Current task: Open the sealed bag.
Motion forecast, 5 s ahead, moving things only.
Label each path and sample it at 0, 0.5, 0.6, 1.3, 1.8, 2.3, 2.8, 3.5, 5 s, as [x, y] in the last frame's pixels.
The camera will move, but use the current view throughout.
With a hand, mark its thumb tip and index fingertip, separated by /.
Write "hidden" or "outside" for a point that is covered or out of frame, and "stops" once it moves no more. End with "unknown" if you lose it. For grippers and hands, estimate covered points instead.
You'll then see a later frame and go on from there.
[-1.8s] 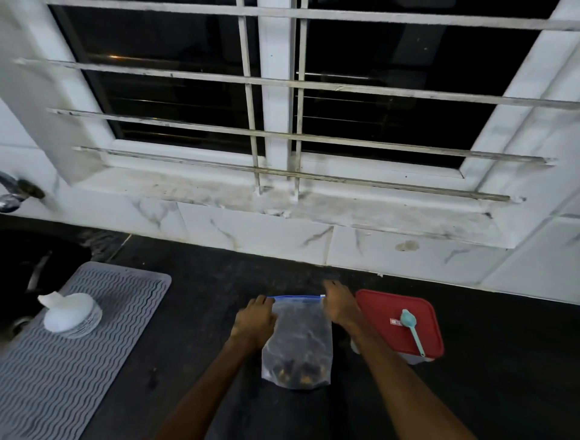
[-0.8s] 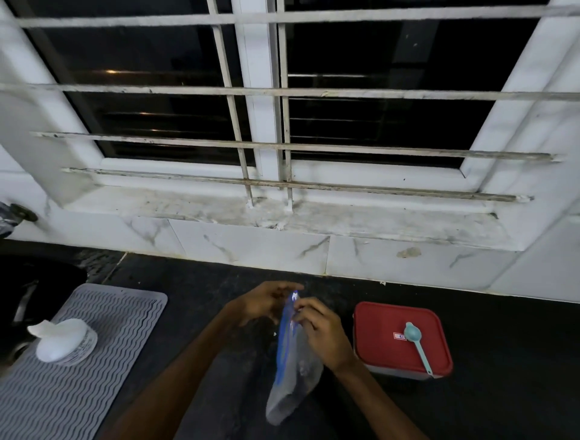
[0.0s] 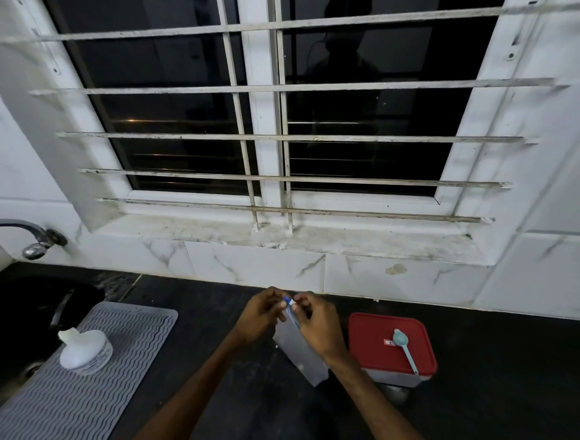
clear zip bag with blue seal: [297, 343] [292, 338] [296, 341] [299, 341] [302, 352] [303, 364] [294, 333] [289, 331] [301, 346]
left hand: [286, 302]/[288, 301] [261, 298]/[263, 301] [269, 301]/[271, 302] [292, 317]/[284, 316] [281, 332]/[291, 329] [292, 317]/[293, 335] [270, 312]/[294, 326] [274, 318]/[296, 321] [298, 334]/[298, 323]
right hand: [292, 304]/[292, 301] [322, 349]/[325, 347] [324, 359]/[328, 359] [307, 323]/[305, 325] [293, 332]/[302, 336] [301, 312]/[310, 318] [316, 322]/[313, 315] [284, 345]/[293, 310] [310, 319]/[307, 321]

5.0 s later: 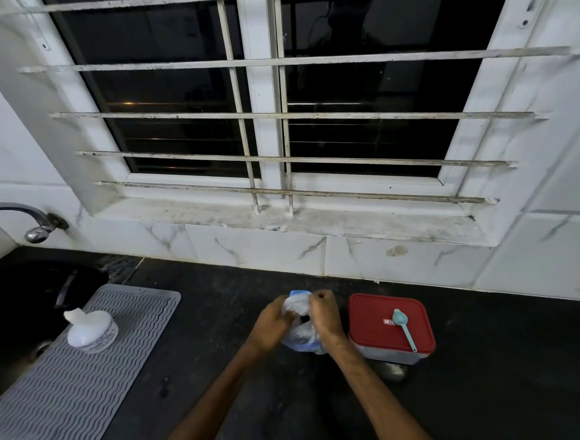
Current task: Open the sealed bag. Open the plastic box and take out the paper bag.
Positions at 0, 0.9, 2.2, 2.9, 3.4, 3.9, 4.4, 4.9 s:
clear zip bag with blue seal: [301, 325] [297, 325] [287, 320] [289, 327] [289, 325] [272, 323] stops
light blue measuring spoon: [404, 327] [404, 327] [404, 327] [404, 327] [404, 327] [431, 337] [458, 348] [464, 348]
left hand: [298, 313]/[298, 303] [292, 313]/[290, 314] [275, 309]/[273, 306] [282, 327]/[273, 319] [287, 320]/[273, 303] [318, 321]/[300, 287] [361, 337]/[343, 308] [363, 337]/[348, 307]
right hand: [310, 299]/[307, 300] [311, 311]/[305, 309] [299, 333]/[303, 315] [294, 311]/[295, 300] [326, 302]/[329, 276] [388, 320]/[386, 301] [448, 330]/[462, 323] [457, 353]/[463, 331]

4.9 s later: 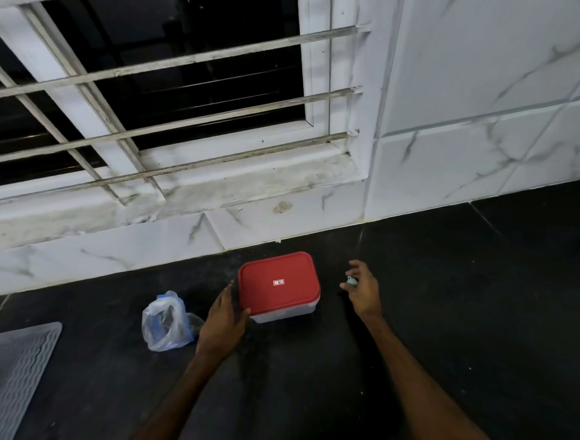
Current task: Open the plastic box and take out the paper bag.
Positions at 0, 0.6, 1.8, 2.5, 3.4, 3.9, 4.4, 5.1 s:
red plastic lid: [279, 283] [279, 283] [274, 282] [343, 245] [349, 357] stops
clear plastic box: [282, 306] [282, 306] [279, 301] [270, 291] [267, 304] stops
light blue measuring spoon: [353, 282] [371, 306] [345, 297] stops
small white paper bag: hidden hidden hidden hidden hidden [263, 293] [239, 285] [233, 292]
left hand: [249, 308]/[233, 282] [265, 315]/[236, 280] [254, 315]/[247, 292] [247, 320]/[225, 288] [252, 334]/[261, 313] [189, 322]/[198, 305] [215, 297]/[221, 295] [232, 288]/[229, 290]
right hand: [347, 288]/[351, 266] [343, 291]/[339, 275] [240, 296]/[248, 289] [392, 221]/[376, 225] [330, 291]/[324, 284] [263, 294]/[273, 282] [248, 280]/[252, 279] [244, 289]/[247, 294]

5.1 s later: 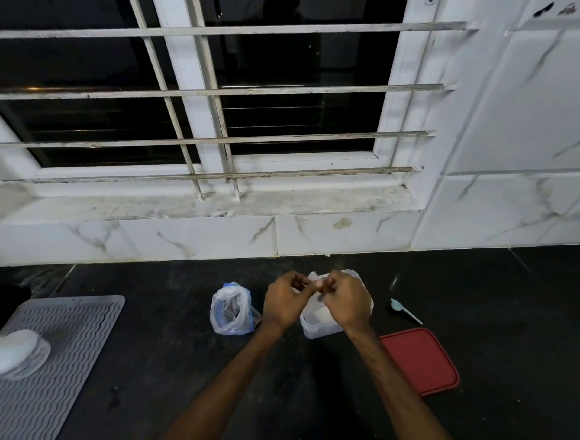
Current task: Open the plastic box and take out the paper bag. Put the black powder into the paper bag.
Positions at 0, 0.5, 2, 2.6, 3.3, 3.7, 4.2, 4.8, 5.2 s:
small white paper bag: [314, 287] [306, 286] [299, 285] [296, 275] [299, 276] [293, 284] [287, 291] [296, 330] [309, 342]
left hand: [319, 281]/[310, 284] [303, 278]/[304, 283] [299, 275]/[292, 280] [286, 281]/[283, 275] [309, 289]/[294, 265] [302, 282]/[297, 267] [297, 290]/[290, 272] [314, 333]/[294, 317] [326, 339]/[296, 327]
right hand: [322, 286]/[325, 291] [309, 282]/[310, 285] [299, 281]/[301, 278] [311, 271]/[307, 270] [300, 274]/[302, 264] [295, 273]/[298, 269] [284, 281]/[290, 276] [356, 276]/[354, 275] [401, 318]/[408, 306]

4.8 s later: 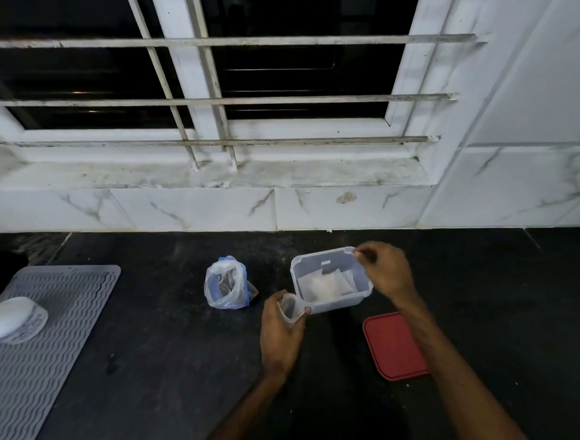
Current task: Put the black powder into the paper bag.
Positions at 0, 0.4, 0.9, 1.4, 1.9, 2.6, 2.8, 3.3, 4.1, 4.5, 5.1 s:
clear zip bag with blue seal: [227, 284] [227, 284] [227, 284] [227, 284] [229, 294] [246, 301] stops
light blue measuring spoon: [404, 292] [404, 291] [405, 286] [313, 228] [225, 293] [241, 301] [240, 301] [239, 304] [266, 294] [318, 313] [312, 324]
small white paper bag: [291, 308] [305, 320] [307, 323] [302, 323] [302, 323] [302, 323] [302, 323] [302, 323] [302, 323] [303, 324] [302, 328]
left hand: [309, 312]/[289, 294] [322, 318]/[292, 304] [324, 330]/[284, 310] [216, 289]/[197, 312] [221, 303]/[215, 309] [226, 307]/[218, 296] [226, 305]/[217, 296] [223, 304]/[213, 296] [228, 306]/[215, 295] [322, 334]/[300, 315] [316, 329]/[305, 318]
right hand: [357, 254]/[355, 254] [402, 299]/[410, 286] [403, 290]/[409, 292] [320, 237]/[316, 231] [237, 294]/[240, 291] [250, 302]/[252, 310] [249, 307]/[246, 316] [247, 310]/[243, 318] [276, 296]/[272, 300] [324, 313]/[321, 319] [326, 357]/[312, 336]

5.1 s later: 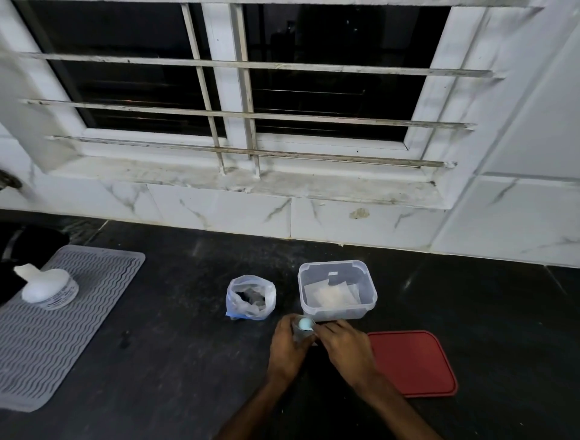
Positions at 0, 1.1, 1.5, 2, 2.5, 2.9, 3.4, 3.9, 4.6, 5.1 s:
light blue measuring spoon: [311, 326] [247, 297] [247, 299] [248, 301] [254, 304] [291, 302] [315, 318] [313, 328] [323, 318] [318, 328]
left hand: [314, 333]/[305, 321] [241, 302]/[231, 309] [225, 307]/[224, 306] [225, 302]/[223, 301] [229, 298]/[219, 287] [281, 313]/[263, 290] [315, 330]/[302, 319] [314, 334]/[301, 320] [301, 323]/[282, 302] [300, 336]/[302, 325]
right hand: [321, 361]/[310, 338] [250, 302]/[259, 297] [254, 300]/[257, 301] [255, 303]/[247, 312] [262, 305]/[257, 311] [298, 304]/[294, 309] [324, 319]/[320, 324] [322, 339]/[315, 330] [329, 321]/[327, 319] [320, 333]/[315, 328]

